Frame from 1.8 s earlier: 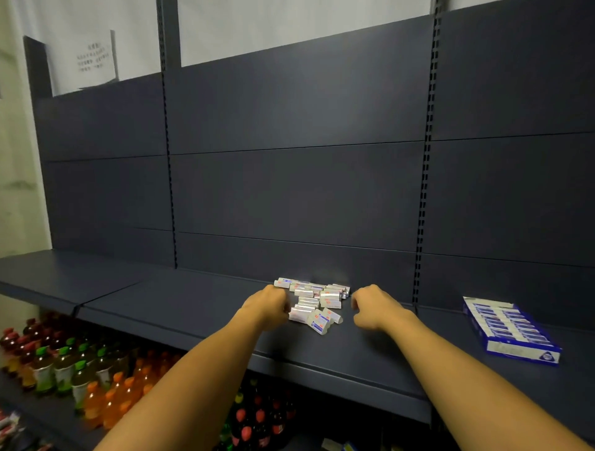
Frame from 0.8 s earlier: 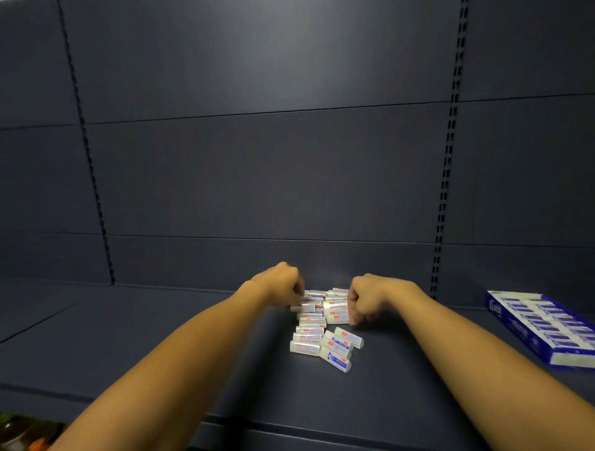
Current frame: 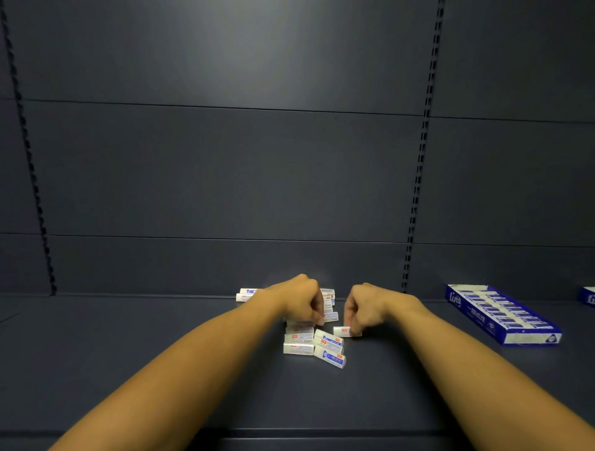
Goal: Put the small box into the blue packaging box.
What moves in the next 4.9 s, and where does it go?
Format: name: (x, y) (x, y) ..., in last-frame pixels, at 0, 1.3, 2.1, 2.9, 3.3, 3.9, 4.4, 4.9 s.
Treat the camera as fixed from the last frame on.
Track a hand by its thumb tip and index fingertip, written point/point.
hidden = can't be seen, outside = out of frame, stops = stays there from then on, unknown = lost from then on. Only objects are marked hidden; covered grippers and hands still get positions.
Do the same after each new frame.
small white eraser box with blue label: (345, 332) (383, 313) (523, 367) outside outside outside outside outside
small white eraser box with blue label: (328, 338) (344, 338) (429, 336) outside outside outside outside outside
left hand: (321, 320)/(319, 317) (336, 335)/(342, 333) (423, 334)/(425, 330) outside/(590, 362) outside outside/(590, 307) outside outside
right hand: (356, 334)/(351, 329) (388, 324)/(386, 315) (538, 377)/(532, 368) outside outside outside outside outside

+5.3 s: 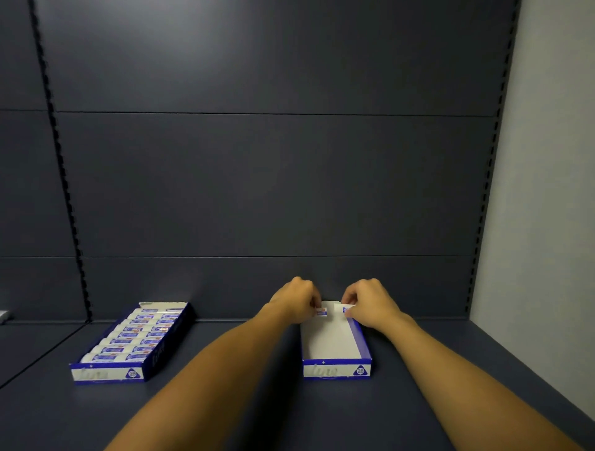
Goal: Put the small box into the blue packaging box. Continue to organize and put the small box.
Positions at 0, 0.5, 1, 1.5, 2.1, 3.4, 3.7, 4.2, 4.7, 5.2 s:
small white eraser box with blue label: (346, 309) (334, 314) (320, 318) (308, 312) (306, 315) (285, 315) (291, 317) stops
small white eraser box with blue label: (321, 311) (319, 313) (306, 316) (294, 314) (293, 316) (269, 315) (265, 318) stops
left hand: (315, 309)/(316, 304) (316, 308)/(315, 307) (296, 302)/(297, 302) (288, 306)/(288, 302) (281, 304)/(285, 304) (257, 305)/(262, 304) (246, 296)/(253, 291) (136, 337)/(129, 335) outside outside
right hand: (349, 314)/(345, 308) (336, 318)/(334, 311) (325, 325)/(321, 318) (316, 315)/(309, 310) (316, 308)/(313, 302) (291, 309)/(289, 306) (290, 301)/(286, 294) (225, 333)/(220, 317) (84, 375)/(82, 356) outside

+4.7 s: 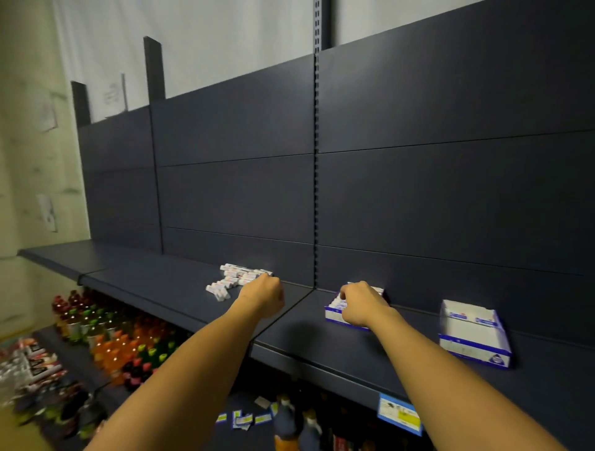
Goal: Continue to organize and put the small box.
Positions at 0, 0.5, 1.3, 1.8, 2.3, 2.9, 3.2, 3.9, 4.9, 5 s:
small white eraser box with blue label: (247, 283) (247, 283) (247, 283) (247, 283) (247, 283) (247, 283) (247, 285) (247, 287) (271, 281) (279, 285)
small white eraser box with blue label: hidden hidden hidden hidden hidden (232, 273) (231, 272) (232, 276) (246, 273) (254, 275)
left hand: (278, 297)/(275, 299) (213, 300)/(212, 298) (200, 279)/(206, 279) (220, 269)/(227, 269) (229, 272)/(237, 268) (230, 270)/(234, 269) (228, 269)/(230, 269) (230, 277)/(235, 271) (242, 277)/(246, 273) (250, 281)/(253, 275)
right hand: (351, 309)/(344, 299) (278, 306)/(277, 298) (254, 281)/(254, 279) (256, 276)/(256, 275) (250, 274)/(251, 270) (251, 273)/(251, 272) (248, 275)/(248, 275) (244, 284)/(245, 283) (269, 281)/(268, 281) (277, 285)/(276, 284)

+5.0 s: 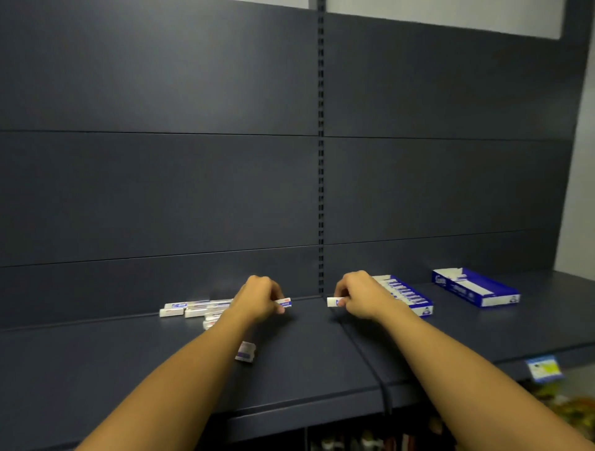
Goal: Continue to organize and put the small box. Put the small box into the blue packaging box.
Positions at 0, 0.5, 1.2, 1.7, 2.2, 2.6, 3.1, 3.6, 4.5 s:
small white eraser box with blue label: (337, 302) (445, 322) (504, 332) (496, 291) (483, 276) (470, 271) (459, 273) (461, 273) (460, 280)
small white eraser box with blue label: (284, 302) (369, 312) (436, 310) (447, 285) (444, 270) (451, 267) (450, 273) (450, 279) (451, 282)
left hand: (282, 312)/(280, 303) (364, 317)/(366, 311) (435, 315)/(426, 308) (445, 285)/(444, 283) (438, 269)/(439, 268) (446, 265)/(447, 265) (447, 271)/(447, 270) (446, 275)/(444, 274) (445, 273)/(441, 273)
right hand: (342, 302)/(337, 302) (453, 326)/(446, 321) (512, 332)/(507, 331) (503, 290)/(498, 290) (486, 275)/(482, 271) (473, 271)/(471, 269) (461, 274)/(460, 272) stops

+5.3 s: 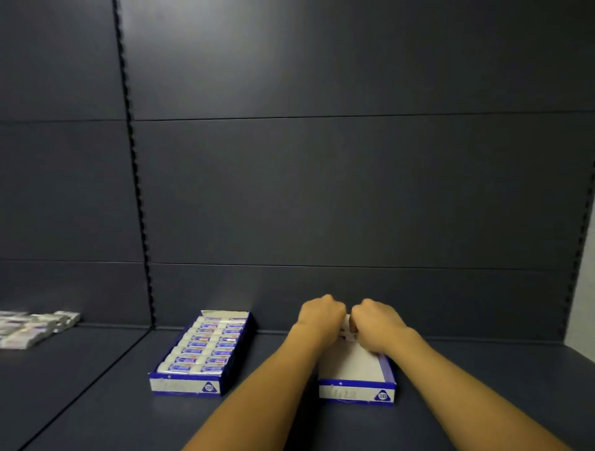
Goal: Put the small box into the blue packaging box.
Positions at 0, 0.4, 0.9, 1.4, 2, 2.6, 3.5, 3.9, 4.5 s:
left hand: (332, 322)/(332, 314) (274, 313)/(277, 311) (117, 344)/(119, 349) outside outside outside outside outside outside
right hand: (359, 329)/(354, 322) (340, 316)/(332, 307) (255, 331)/(253, 319) (121, 370)/(122, 357) (20, 365)/(25, 354) (41, 323)/(46, 318) (48, 313)/(49, 312) (6, 308)/(15, 305) outside/(6, 313)

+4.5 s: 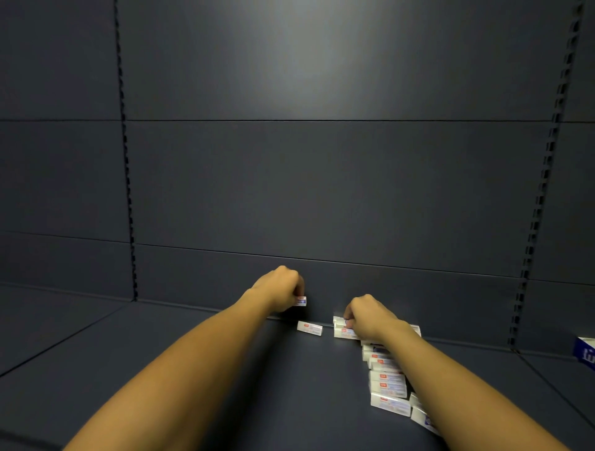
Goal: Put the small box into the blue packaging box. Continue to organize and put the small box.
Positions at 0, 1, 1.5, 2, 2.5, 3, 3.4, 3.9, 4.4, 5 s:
small white eraser box with blue label: (299, 301) (431, 326) outside outside outside outside outside outside outside outside
small white eraser box with blue label: (342, 321) (497, 345) outside outside outside outside outside outside outside outside
left hand: (291, 296)/(298, 298) (413, 317)/(423, 319) outside outside outside outside outside outside outside outside
right hand: (352, 321)/(348, 319) (520, 350)/(506, 347) outside outside outside outside outside outside outside outside

